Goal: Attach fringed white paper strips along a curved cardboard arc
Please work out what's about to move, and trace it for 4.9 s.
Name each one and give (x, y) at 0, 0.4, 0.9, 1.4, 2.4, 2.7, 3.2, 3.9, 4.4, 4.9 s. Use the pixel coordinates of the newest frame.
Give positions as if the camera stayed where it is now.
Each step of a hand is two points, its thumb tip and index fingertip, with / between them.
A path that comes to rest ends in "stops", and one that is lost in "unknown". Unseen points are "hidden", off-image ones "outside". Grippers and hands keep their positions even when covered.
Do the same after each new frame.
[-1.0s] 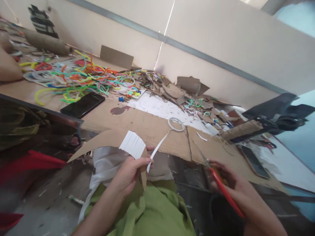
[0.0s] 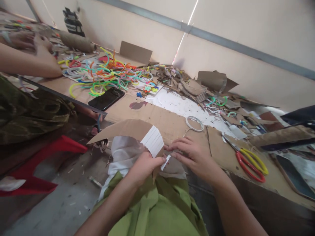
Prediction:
curved cardboard arc with white strips: (147, 135) (146, 134) (162, 134) (170, 127) (172, 128) (173, 127) (170, 126) (167, 125) stops
right hand: (171, 152)/(166, 153) (174, 153)/(175, 158) (175, 152)/(177, 157) (176, 150)/(178, 157) (174, 148)/(178, 156) (173, 148)/(178, 156) (173, 149)/(172, 152) (176, 145)/(176, 149) (176, 144)/(176, 148) (177, 143)/(177, 144)

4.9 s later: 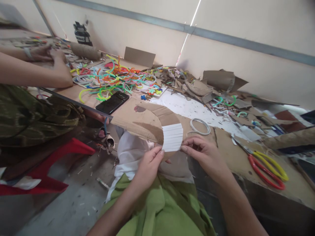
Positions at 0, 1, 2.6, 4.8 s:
curved cardboard arc with white strips: (171, 127) (164, 133) (159, 136) (160, 119)
scissors with red and yellow handles: (259, 162) (259, 162) (199, 181) hidden
left hand: (166, 150)/(172, 151) (173, 153)/(172, 144) (176, 153)/(171, 145) (161, 125)/(156, 125)
right hand: (182, 145)/(182, 147) (218, 142)/(212, 136) (201, 196)/(186, 175) unknown

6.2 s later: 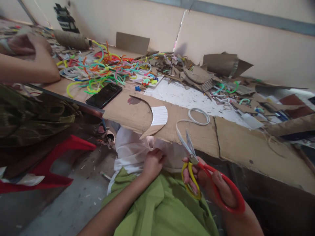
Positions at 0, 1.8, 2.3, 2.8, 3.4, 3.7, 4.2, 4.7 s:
curved cardboard arc with white strips: (158, 111) (158, 111) (158, 111) (158, 111) (158, 111) (157, 116) (157, 117) (162, 125)
scissors with red and yellow handles: (200, 169) hidden hidden (251, 147) stops
thin roll of white tape: (199, 117) (199, 117) (199, 117) (199, 117) (199, 117) (198, 115) (201, 116) (199, 125)
left hand: (163, 157)/(166, 159) (159, 142)/(164, 152) (165, 155)/(164, 151) (148, 141)/(150, 147) (147, 135)/(144, 142) (147, 144)/(143, 152) (150, 134)/(155, 145) (161, 152)/(164, 147)

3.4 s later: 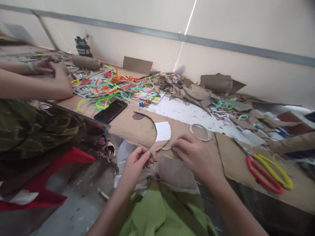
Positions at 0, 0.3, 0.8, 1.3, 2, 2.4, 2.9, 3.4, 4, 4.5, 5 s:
curved cardboard arc with white strips: (162, 127) (161, 132) (161, 132) (166, 140) (171, 137) (172, 137) (173, 137) (172, 137) stops
thin roll of white tape: (200, 132) (201, 131) (204, 132) (203, 142) (203, 144) stops
left hand: (152, 151)/(150, 158) (152, 160)/(148, 169) (156, 150)/(160, 161) (167, 169)/(169, 164) (168, 171)/(172, 162) (168, 172)/(172, 161) (166, 165)/(172, 162) (164, 164)/(171, 162) (162, 162)/(168, 161) (163, 162)/(169, 161) (163, 162)/(168, 164)
right hand: (175, 145)/(173, 149) (193, 148)/(191, 149) (241, 154)/(239, 153) (208, 167)/(208, 171) (174, 164)/(177, 171) (172, 163)/(178, 170) (173, 163)/(178, 170) (174, 163)/(178, 170) (175, 164)/(173, 166) (177, 160)/(178, 160) (177, 158)/(179, 159)

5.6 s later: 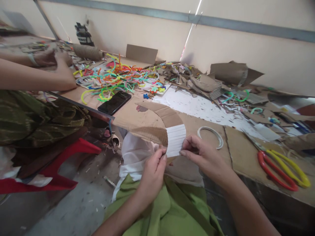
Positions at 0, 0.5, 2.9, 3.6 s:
curved cardboard arc with white strips: (176, 128) (174, 126) (168, 138) (168, 142)
scissors with red and yellow handles: (272, 161) (272, 161) (200, 196) (194, 190)
left hand: (167, 154)/(173, 154) (169, 154)/(173, 153) (181, 159)/(179, 149) (184, 164)/(182, 154)
right hand: (182, 151)/(184, 152) (184, 147)/(184, 149) (203, 212)/(191, 184) (190, 197)/(189, 176)

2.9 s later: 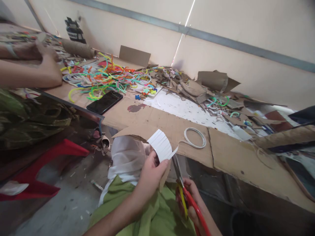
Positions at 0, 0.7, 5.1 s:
curved cardboard arc with white strips: (157, 138) (157, 142) (150, 136)
scissors with red and yellow handles: (185, 192) (179, 187) (237, 158)
left hand: (168, 158)/(167, 149) (171, 162)/(170, 154) (165, 153)/(165, 150)
right hand: (186, 207)/(178, 182) (176, 194)/(176, 175) (242, 161)/(237, 156)

